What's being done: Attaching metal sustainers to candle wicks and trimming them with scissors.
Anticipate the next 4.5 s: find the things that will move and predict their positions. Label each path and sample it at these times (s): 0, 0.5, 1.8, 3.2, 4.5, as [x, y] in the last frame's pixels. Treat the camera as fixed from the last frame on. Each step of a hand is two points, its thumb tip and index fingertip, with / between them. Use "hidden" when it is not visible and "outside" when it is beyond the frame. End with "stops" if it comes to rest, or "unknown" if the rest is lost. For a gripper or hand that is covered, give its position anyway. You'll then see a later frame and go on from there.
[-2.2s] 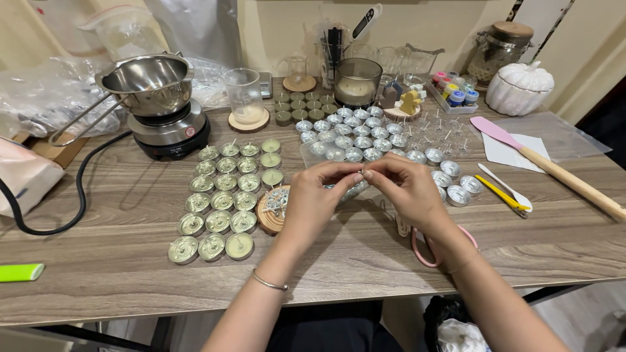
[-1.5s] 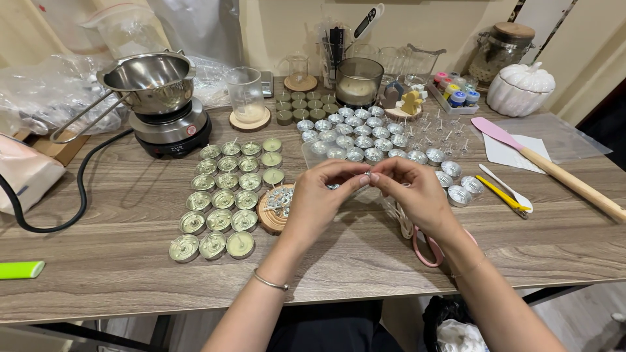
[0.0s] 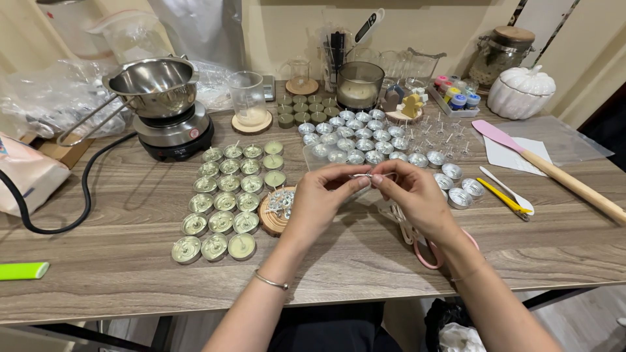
pink-handled scissors: [421, 235] [421, 235] [451, 168] [377, 211] [426, 218]
bundle of white wick string: [402, 220] [402, 223] [393, 220] [378, 206] [382, 214]
small metal wick sustainer: [370, 176] [369, 174] [350, 159] [360, 170] hidden
left hand: [366, 183]/[369, 170] [365, 182]/[363, 172] [346, 167]/[347, 160] [357, 175]/[360, 171] [310, 206]/[303, 191]
right hand: [374, 181]/[370, 178] [378, 179]/[376, 176] [459, 211]/[475, 173] [368, 227]/[359, 239] [430, 239]/[447, 211]

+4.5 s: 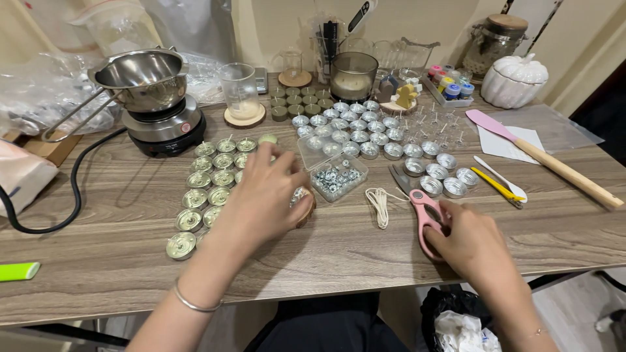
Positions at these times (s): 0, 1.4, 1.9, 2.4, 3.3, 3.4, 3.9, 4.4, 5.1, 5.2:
bundle of white wick string: [379, 205] [407, 210] [406, 204] [404, 203] [407, 210] [407, 210] [406, 210] [408, 208] [399, 204] [401, 206]
small metal wick sustainer: hidden hidden hidden [364, 140] [369, 148] stops
left hand: [308, 198]/[301, 184] [364, 151]/[363, 147] [340, 154]/[340, 157] [363, 140]/[361, 142] [367, 151]/[367, 149] [367, 151]/[367, 149] [370, 153]/[368, 147] stops
right hand: [427, 229]/[443, 201] [373, 155]/[373, 153] [378, 149]/[378, 151] [385, 142]/[385, 143] [379, 147]/[381, 146] [379, 148]/[381, 146] [378, 149]/[381, 145] [379, 149]/[373, 154] stops

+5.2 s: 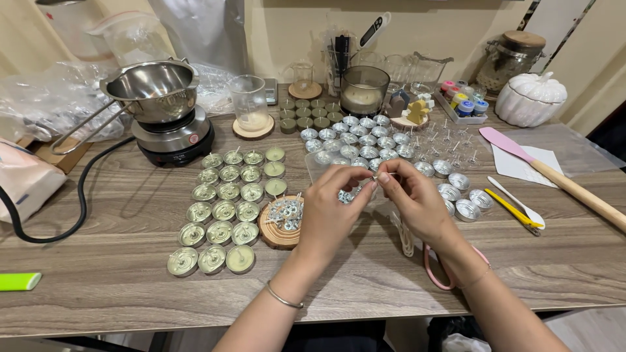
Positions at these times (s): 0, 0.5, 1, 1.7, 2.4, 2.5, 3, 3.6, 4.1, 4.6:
pink-handled scissors: [430, 252] [430, 252] [430, 252] [430, 252] [430, 252] [430, 252] [430, 252] [430, 252] [433, 230] [433, 231]
right hand: [381, 178]/[375, 178] [378, 180]/[374, 179] [378, 180]/[372, 181] [379, 187]/[373, 186] [379, 187]/[370, 180] [378, 186]/[371, 181] [385, 187]/[375, 178] [382, 188]/[376, 185] [424, 259]/[447, 239] [450, 266]/[468, 222]

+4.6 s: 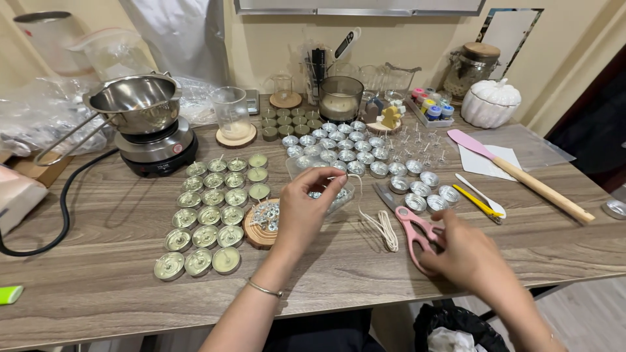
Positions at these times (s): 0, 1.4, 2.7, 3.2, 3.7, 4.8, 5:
pink-handled scissors: [409, 221] [357, 218] [404, 221] [412, 220] stops
bundle of white wick string: [385, 230] [378, 218] [374, 232] [356, 221] [369, 234] [390, 220] [392, 219]
left hand: [343, 179]/[342, 176] [346, 184]/[348, 180] [297, 220]/[289, 207] [325, 227]/[321, 217] [335, 208]/[332, 199] [332, 170]/[332, 171] [328, 173]/[327, 172]
right hand: [426, 254]/[442, 213] [355, 230]/[358, 251] [405, 228]/[412, 207] [336, 220]/[335, 213] [347, 209]/[342, 204] [371, 177]/[369, 180] [370, 181]/[369, 182]

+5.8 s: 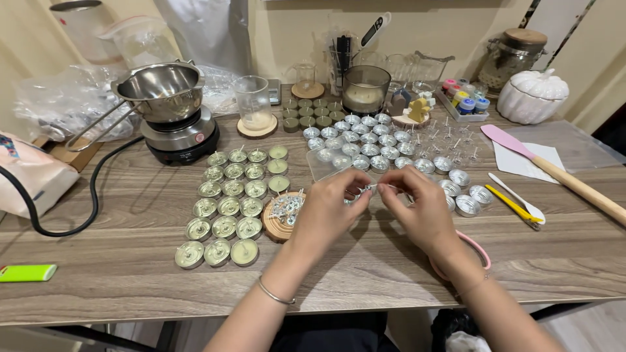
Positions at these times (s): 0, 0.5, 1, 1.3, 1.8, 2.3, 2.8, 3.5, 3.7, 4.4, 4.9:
pink-handled scissors: [445, 240] [445, 240] [445, 240] [445, 240] [445, 240] [445, 240] [445, 240] [445, 240] [445, 240] [418, 218] [376, 235]
bundle of white wick string: hidden hidden hidden [398, 221] [399, 220] [398, 222] [403, 223] [410, 222] [409, 220] [387, 216] [373, 210]
small metal wick sustainer: [370, 189] [373, 190] [372, 190] [372, 192] [372, 188] [369, 190] [368, 193] [366, 188] [363, 188] [342, 172] [341, 169]
left hand: [369, 193]/[368, 182] [371, 196]/[368, 180] [370, 196]/[370, 185] [371, 199]/[370, 184] [368, 197]/[364, 179] [365, 196]/[364, 189] [365, 197]/[365, 188] [360, 195]/[362, 187] [357, 193]/[359, 188] [339, 179]/[340, 171] [340, 176]/[340, 169]
right hand: [381, 188]/[383, 182] [378, 191]/[381, 184] [377, 191]/[377, 188] [378, 191]/[372, 189] [380, 190]/[373, 191] [376, 198]/[369, 196] [376, 197]/[370, 195] [387, 195]/[384, 187] [434, 229]/[451, 219] [428, 245]/[419, 233] [394, 255]/[375, 260]

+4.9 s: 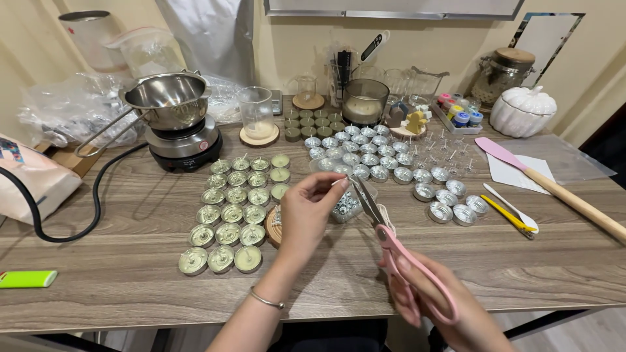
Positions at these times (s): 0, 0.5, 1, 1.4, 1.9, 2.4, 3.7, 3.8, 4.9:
pink-handled scissors: [389, 240] [367, 221] [373, 225] [392, 218] [431, 208] [423, 216] [442, 234] stops
bundle of white wick string: [383, 217] [378, 219] [378, 229] [377, 245] [377, 245] [377, 245] [395, 254] [399, 254] [406, 236]
small metal wick sustainer: [346, 179] [352, 185] [354, 189] [333, 178] hidden hidden hidden hidden hidden
left hand: [345, 185]/[345, 179] [350, 191]/[352, 186] [351, 193]/[353, 189] [332, 182]/[334, 176] [280, 236]/[279, 236] [332, 207]/[329, 199] [360, 244]/[355, 243] [360, 246]/[357, 239] [366, 232]/[366, 223]
right hand: [398, 263]/[379, 268] [368, 244]/[354, 242] [372, 242]/[362, 249] [396, 226]/[366, 229] [433, 232]/[420, 222] [449, 225]/[407, 216] [376, 244]/[369, 225] [367, 243]/[363, 234] [375, 234]/[372, 234]

